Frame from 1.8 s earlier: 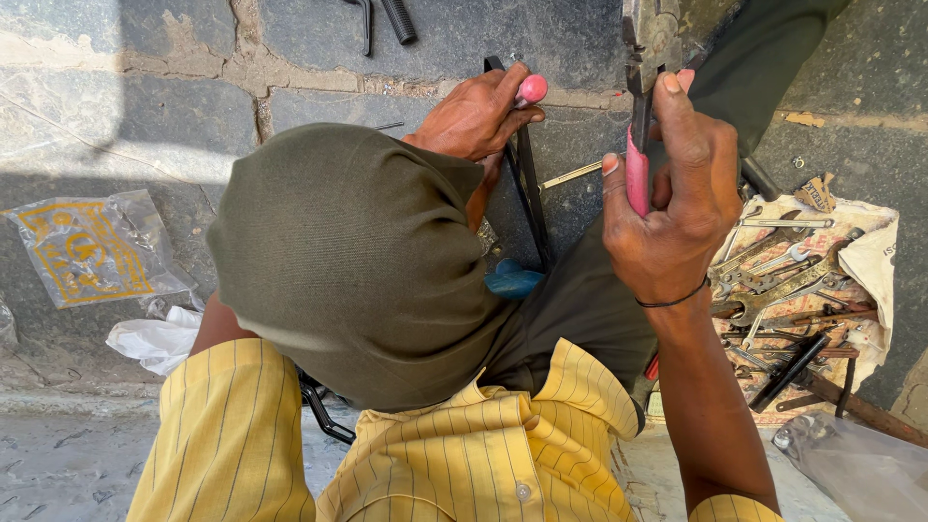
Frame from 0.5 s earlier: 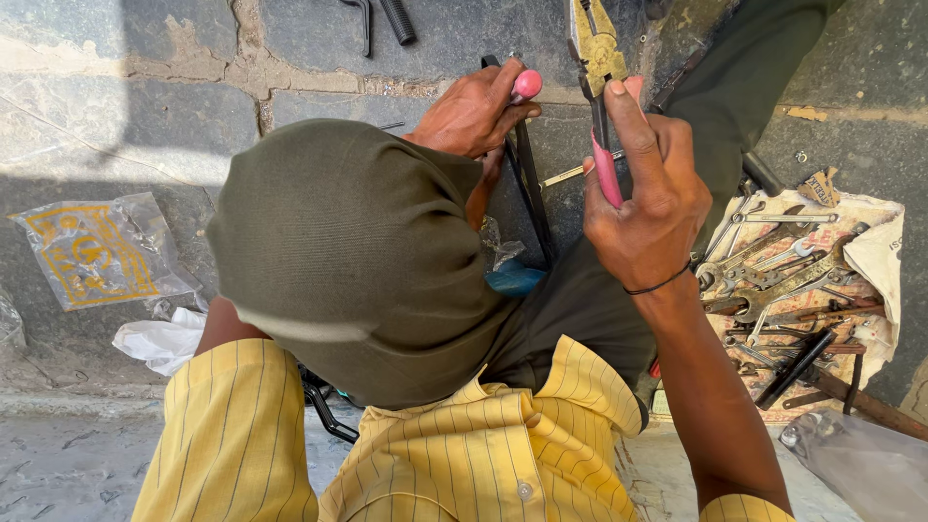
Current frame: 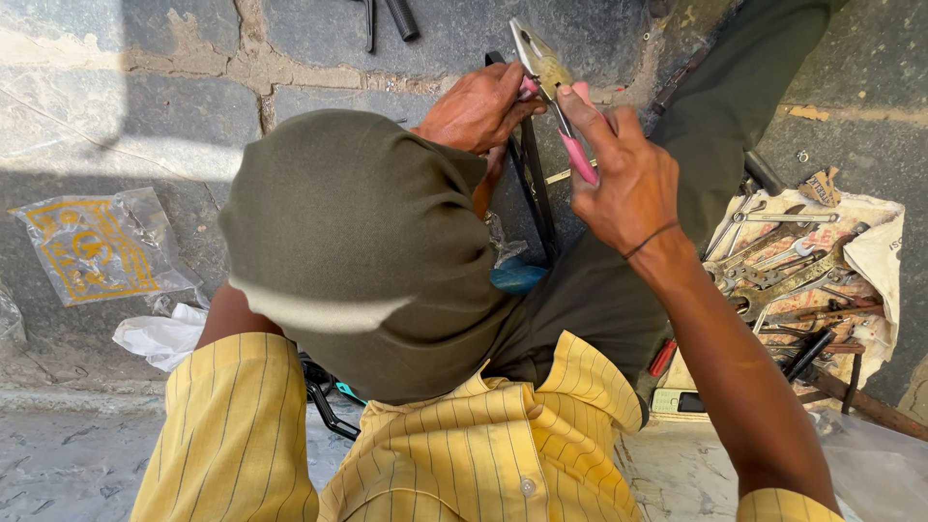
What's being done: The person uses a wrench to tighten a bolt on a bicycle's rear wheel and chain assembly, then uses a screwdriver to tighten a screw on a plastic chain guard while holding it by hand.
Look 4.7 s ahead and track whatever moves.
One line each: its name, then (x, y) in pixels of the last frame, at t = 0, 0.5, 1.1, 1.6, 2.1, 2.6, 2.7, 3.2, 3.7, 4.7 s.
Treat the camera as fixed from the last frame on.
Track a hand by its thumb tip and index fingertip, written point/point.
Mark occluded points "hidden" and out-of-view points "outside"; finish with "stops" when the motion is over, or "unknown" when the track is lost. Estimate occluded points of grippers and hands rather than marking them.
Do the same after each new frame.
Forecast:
pink-handled pliers: (563, 101) (619, 91) (629, 86) (630, 81) (628, 81) (628, 76) (615, 85) (613, 83) (607, 81) (571, 97)
left hand: (541, 105)/(531, 63) (539, 109)/(519, 73) (538, 107)/(520, 74) (540, 108)/(523, 80) (541, 111)/(525, 80) (540, 106)/(521, 73) (546, 107)/(524, 76) (541, 108)/(526, 68) (540, 106)/(524, 60) (536, 109)/(522, 80)
right hand: (582, 162)/(565, 88) (606, 158)/(633, 93) (613, 150)/(643, 90) (615, 147)/(647, 84) (612, 150)/(646, 87) (615, 147)/(633, 77) (602, 155)/(626, 85) (601, 152)/(624, 86) (604, 148)/(617, 80) (587, 168)/(573, 100)

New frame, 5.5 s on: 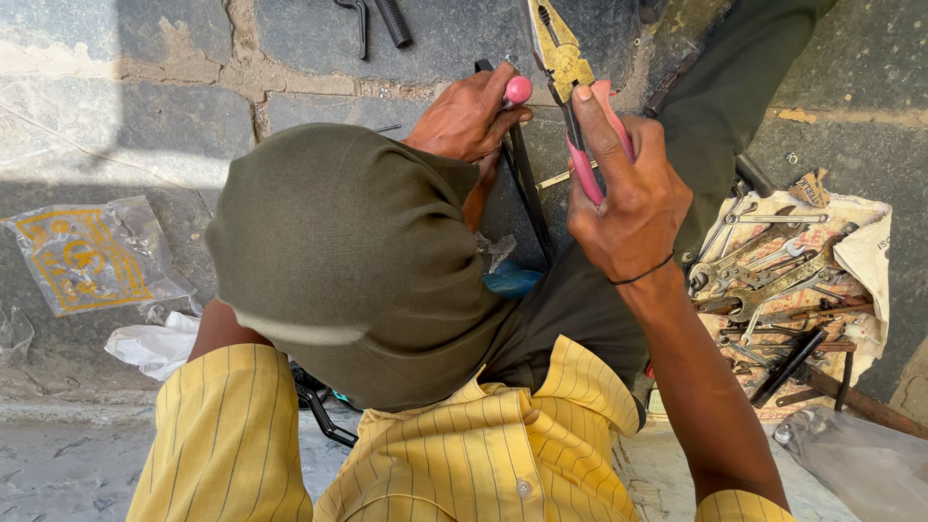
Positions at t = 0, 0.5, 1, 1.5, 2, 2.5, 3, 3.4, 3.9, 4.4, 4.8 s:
pink-handled pliers: (576, 96) (556, 108) (598, 88) (566, 94) (590, 91) (586, 77) (552, 97) (562, 96) (578, 98) stops
right hand: (576, 159)/(583, 89) (582, 180)/(558, 108) (592, 158)/(605, 93) (579, 159)/(576, 92) (586, 161)/(597, 100) (587, 147)/(596, 82) (574, 166)/(557, 97) (574, 161)/(568, 96) (581, 165)/(586, 97) stops

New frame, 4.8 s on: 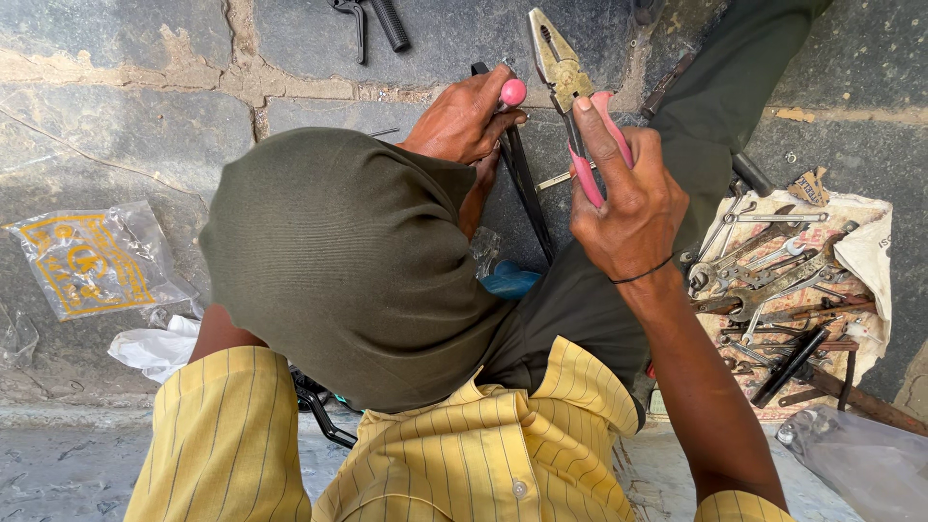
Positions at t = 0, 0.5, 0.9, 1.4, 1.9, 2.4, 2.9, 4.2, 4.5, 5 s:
pink-handled pliers: (576, 101) (578, 123) (571, 117) stops
pink-handled screwdriver: (512, 93) (423, 30) (464, 139) stops
black plastic chain guard: (519, 173) (510, 159) (517, 112) (441, 105) (571, 259) (625, 203) (616, 208) (626, 209) (632, 238) (637, 225)
green-handled screwdriver: hidden hidden hidden (793, 323) (710, 284) (643, 336) (612, 344) (600, 338) (669, 280) (608, 345)
left hand: (524, 120)/(509, 75) (431, 57)/(406, 33) (402, 113)/(396, 90) (433, 147)/(443, 112) (561, 318)/(567, 266) (564, 327)/(550, 306) (561, 319)/(553, 306) (559, 313)/(554, 306) (569, 339)/(569, 321) (567, 335)/(567, 315)
right hand: (579, 171)/(583, 106) (556, 159)/(593, 133) (530, 149)/(536, 123) (632, 259)/(677, 238) (701, 280)/(718, 281) (636, 336)/(683, 320) (620, 347)/(640, 350) (582, 341)/(591, 318) (631, 311)/(626, 297) (631, 338)/(632, 325)

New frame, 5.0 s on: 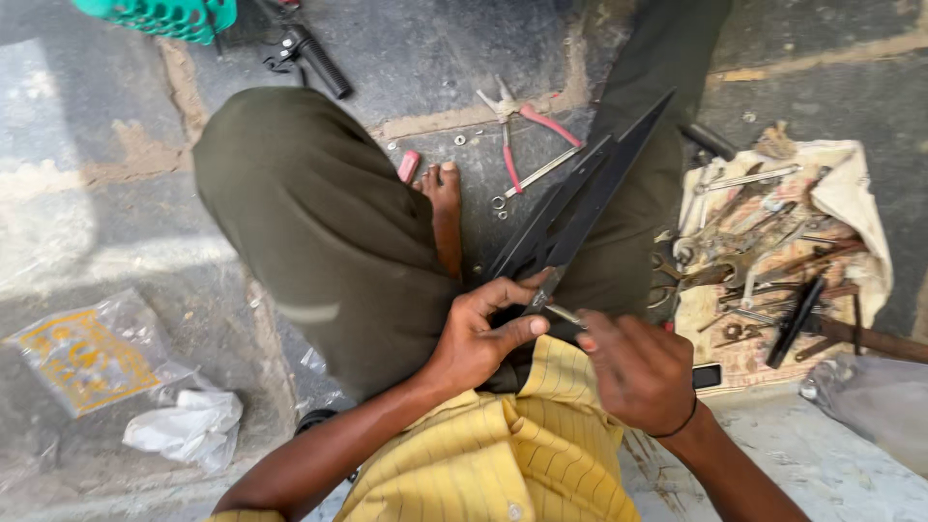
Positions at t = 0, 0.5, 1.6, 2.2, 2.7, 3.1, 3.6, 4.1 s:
black plastic chain guard: (580, 203) (562, 203) (557, 200) (542, 162) (572, 176) (574, 193) (563, 196) (565, 197)
green-handled screwdriver: (580, 323) (571, 301) (592, 351) hidden hidden hidden hidden hidden
red-handled screwdriver: (668, 328) hidden hidden hidden (675, 308) (597, 321) (634, 315) (638, 291)
left hand: (543, 323)/(539, 305) (547, 334)/(551, 300) (542, 319)/(534, 295) (511, 273)/(503, 275) (539, 291)/(528, 273) (548, 308)/(549, 271) (543, 305)/(545, 266) (539, 297)/(541, 258)
right hand: (605, 311)/(602, 298) (562, 303)/(564, 285) (566, 344)/(550, 325) (632, 245)/(640, 245) (673, 299)/(686, 302) (591, 322)/(575, 285) (609, 335)/(579, 271) (607, 316)/(576, 261)

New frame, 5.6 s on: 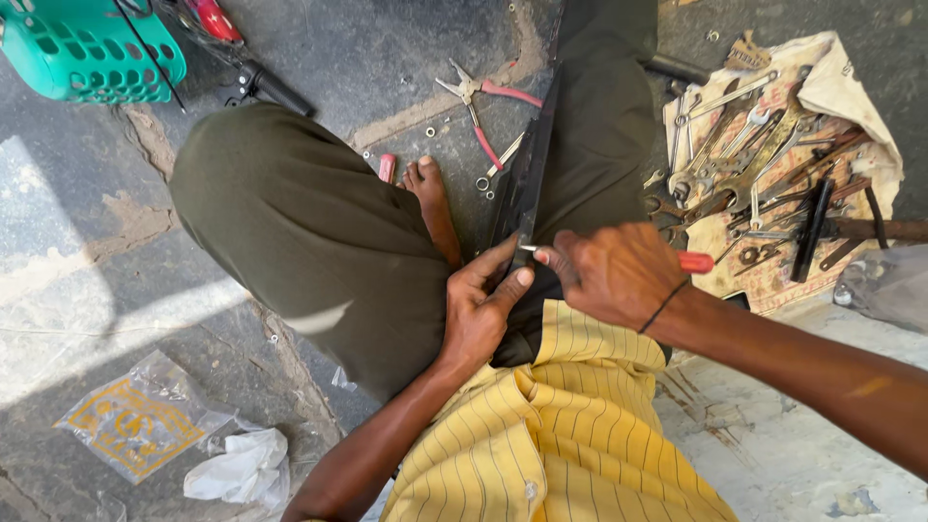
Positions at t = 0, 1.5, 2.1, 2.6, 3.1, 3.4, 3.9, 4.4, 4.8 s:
black plastic chain guard: (526, 162) (542, 182) (537, 190) (538, 188) (551, 189) (552, 184) (549, 181) (544, 177) (540, 182)
red-handled screwdriver: (624, 257) (639, 252) (642, 255) (641, 247) (626, 252) (658, 261) (656, 256) (654, 292) (627, 286)
left hand: (530, 270)/(525, 232) (538, 289)/(533, 246) (539, 291)/(531, 246) (538, 292)/(535, 249) (552, 299)/(551, 255) (550, 296)/(547, 253) stops
right hand: (546, 249)/(575, 253) (554, 260)/(587, 266) (560, 272)/(590, 265) (572, 272)/(604, 269) (561, 259)/(613, 273) (578, 274)/(615, 280) (596, 279)/(604, 261) (588, 283)/(612, 283) (568, 267)/(593, 279)

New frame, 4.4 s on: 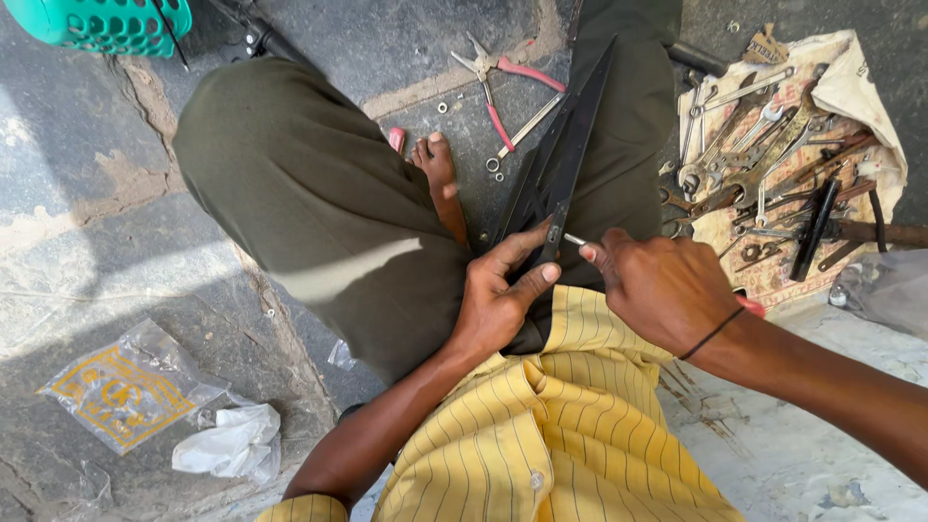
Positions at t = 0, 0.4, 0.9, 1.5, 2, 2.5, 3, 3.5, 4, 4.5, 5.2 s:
black plastic chain guard: (560, 152) (556, 157) (561, 153) (562, 159) (580, 160) (581, 160) (555, 154) (562, 160) (560, 157) (564, 168) (565, 174)
red-handled screwdriver: (664, 276) (638, 269) (654, 266) (648, 255) (649, 242) (640, 245) (619, 287) (703, 157) (668, 268) (682, 273) (691, 257)
left hand: (557, 269)/(556, 230) (559, 270)/(557, 230) (559, 272)/(555, 232) (555, 276)/(553, 238) (556, 280)/(559, 244) (546, 285)/(533, 277) (558, 293)/(556, 258) (564, 306)/(563, 277) (556, 290)/(555, 249) (565, 296)/(561, 251) (567, 294)/(566, 249)
right hand: (598, 264)/(621, 265) (579, 246)/(602, 260) (579, 249)/(597, 253) (578, 256)/(598, 251) (583, 255)/(601, 252) (589, 237)/(611, 248) (562, 278)/(564, 254) (649, 158)/(671, 146) (586, 273)/(605, 266) (597, 272)/(623, 270) (626, 284)/(621, 268)

